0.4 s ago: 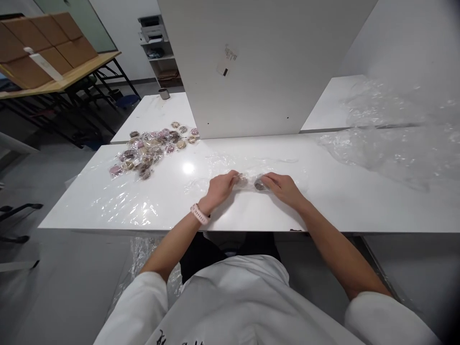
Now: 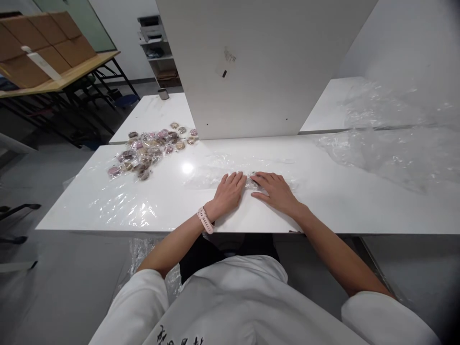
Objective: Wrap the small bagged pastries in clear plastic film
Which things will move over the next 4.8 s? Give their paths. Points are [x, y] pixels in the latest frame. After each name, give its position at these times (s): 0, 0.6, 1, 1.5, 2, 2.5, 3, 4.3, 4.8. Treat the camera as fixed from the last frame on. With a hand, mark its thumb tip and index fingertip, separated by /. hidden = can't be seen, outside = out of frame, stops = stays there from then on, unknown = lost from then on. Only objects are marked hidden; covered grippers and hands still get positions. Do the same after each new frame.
clear plastic film sheet: [249, 174] [249, 170] [248, 170] [265, 170] [244, 167] [248, 163] [324, 108] [306, 128] [306, 128]
clear plastic film sheet: hidden hidden hidden hidden hidden hidden hidden [266, 201] [353, 199]
tan and brown bagged pastry pair: [250, 181] [248, 169] [246, 168] [254, 168] [251, 165] [248, 162] [324, 108] hidden hidden
left hand: [238, 188]/[247, 178] [237, 172]/[237, 174] [232, 158]/[230, 157] [249, 177]/[255, 170] [246, 178]/[254, 177] [231, 162]/[228, 157] [234, 164]/[233, 159] [249, 221]/[242, 211] [332, 287]/[331, 285]
right hand: [253, 191]/[251, 180] [255, 167]/[252, 163] [249, 175]/[244, 168] [289, 177]/[299, 173] [243, 174]/[238, 165] [256, 162]/[251, 163] [327, 110]/[331, 106] [312, 183]/[331, 160] unknown

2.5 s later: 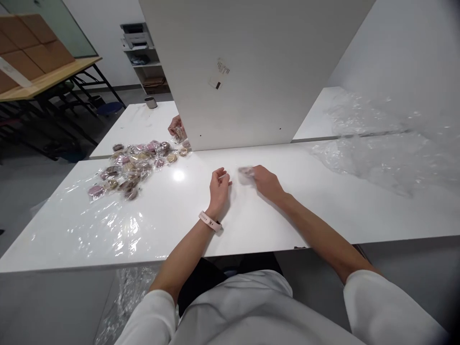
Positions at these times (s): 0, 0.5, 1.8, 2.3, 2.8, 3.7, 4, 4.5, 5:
clear plastic film sheet: [247, 175] [316, 118] [301, 138] stops
clear plastic film sheet: hidden hidden [268, 216] [362, 215] [304, 200] [251, 198] stops
tan and brown bagged pastry pair: [247, 175] [316, 118] hidden hidden hidden hidden hidden hidden hidden
orange and pale bagged pastry pair: hidden hidden hidden hidden hidden hidden [180, 155] [192, 180] [259, 206]
left hand: [229, 175]/[225, 170] [232, 177]/[230, 171] [256, 244]/[245, 231] [363, 329]/[360, 324] [293, 268]/[276, 257] [189, 184]/[172, 168] [199, 169]/[187, 152] [194, 183]/[193, 175] [259, 205]/[264, 200]
right hand: [254, 174]/[249, 174] [319, 119]/[322, 116] [318, 198]/[334, 173] unknown

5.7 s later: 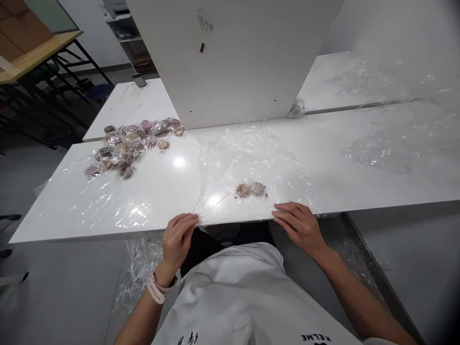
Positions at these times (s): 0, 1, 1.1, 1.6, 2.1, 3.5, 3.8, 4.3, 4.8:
clear plastic film sheet: [252, 174] [244, 167] [243, 167] [245, 174] [247, 166] [262, 168] [249, 163] [253, 161] [245, 172]
orange and pale bagged pastry pair: [251, 190] [243, 188] [243, 188] [241, 193] [242, 174] [249, 178] [243, 177] [246, 180] [248, 177]
left hand: [194, 226]/[200, 222] [236, 195]/[243, 185] [234, 196]/[242, 186] [223, 186]/[224, 183] [227, 169]/[226, 174] [246, 176]/[249, 176] [241, 179]/[243, 176] [247, 186]/[246, 169] [244, 183]/[246, 174]
right hand: [278, 218]/[273, 216] [248, 196]/[243, 182] [248, 194]/[242, 182] [253, 186]/[254, 178] [254, 174]/[252, 172] [280, 197]/[278, 191] [240, 180]/[232, 167] [275, 156]/[284, 143] [222, 154]/[223, 148]

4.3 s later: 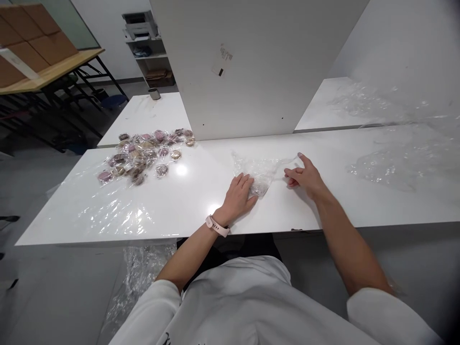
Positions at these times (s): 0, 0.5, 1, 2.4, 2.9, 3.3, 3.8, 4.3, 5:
clear plastic film sheet: [262, 172] [254, 182] [258, 175] [326, 125] [306, 126] [306, 126] [306, 126] hidden hidden
clear plastic film sheet: [392, 165] [392, 165] [392, 165] [392, 165] [392, 165] [339, 174] [232, 204] [240, 208] [250, 200]
orange and pale bagged pastry pair: [254, 191] [256, 188] [258, 175] [327, 128] hidden hidden hidden hidden hidden
left hand: [256, 197]/[255, 180] [253, 194]/[255, 185] [256, 175]/[253, 175] [257, 171]/[259, 167] [252, 171]/[257, 168] [256, 170]/[257, 169] [262, 268]/[255, 230] [230, 234]/[229, 231] [202, 197]/[198, 191]
right hand: [284, 169]/[292, 157] [232, 164]/[232, 158] [264, 181]/[261, 176] [284, 151]/[279, 143] [315, 142]/[326, 129] [275, 203]/[275, 188] [288, 177]/[288, 162] [253, 189]/[249, 190] [312, 194]/[310, 195]

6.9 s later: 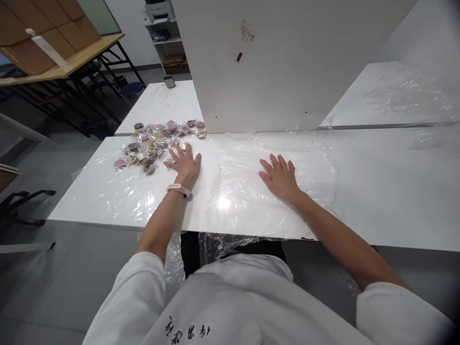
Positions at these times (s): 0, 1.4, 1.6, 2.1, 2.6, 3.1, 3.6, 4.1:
clear plastic film sheet: [266, 187] [266, 187] [266, 187] [266, 187] [266, 187] [275, 184] [275, 179] [264, 178]
golden bagged pastry pair: hidden [184, 174] [181, 181] [267, 203] [268, 207] [265, 206] [276, 211] [271, 217]
left hand: [199, 155]/[190, 145] [191, 180]/[185, 167] [187, 187]/[187, 175] [266, 209]/[273, 204] [191, 238]/[192, 238] [263, 221]/[261, 234] [292, 193]/[290, 203] [274, 205]/[275, 209]
right hand: [260, 173]/[260, 162] [262, 172]/[261, 162] [262, 172]/[260, 163] [263, 171]/[261, 163] [300, 188]/[288, 174] [271, 218]/[261, 202] [294, 225]/[281, 212] [284, 236]/[273, 226]

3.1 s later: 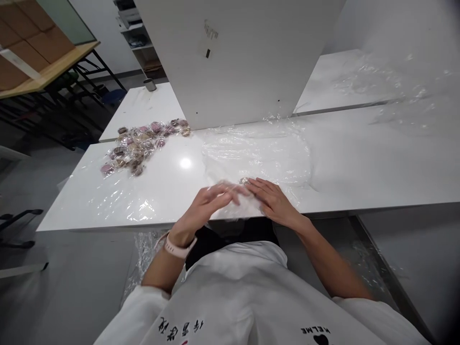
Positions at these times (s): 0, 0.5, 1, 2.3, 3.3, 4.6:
clear plastic film sheet: [255, 168] [256, 165] [248, 166] [233, 174] [243, 183] [259, 170]
golden bagged pastry pair: [245, 187] [258, 192] [255, 199] [231, 202] [244, 204] [251, 189]
left hand: [236, 193]/[239, 206] [268, 172]/[269, 183] [257, 187]/[258, 191] [193, 209]/[189, 201] [247, 218]/[255, 202] [239, 190]/[239, 188]
right hand: [254, 199]/[245, 186] [273, 201]/[262, 192] [267, 213]/[257, 205] [239, 210]/[232, 201] [222, 167]/[217, 152] [259, 190]/[260, 186]

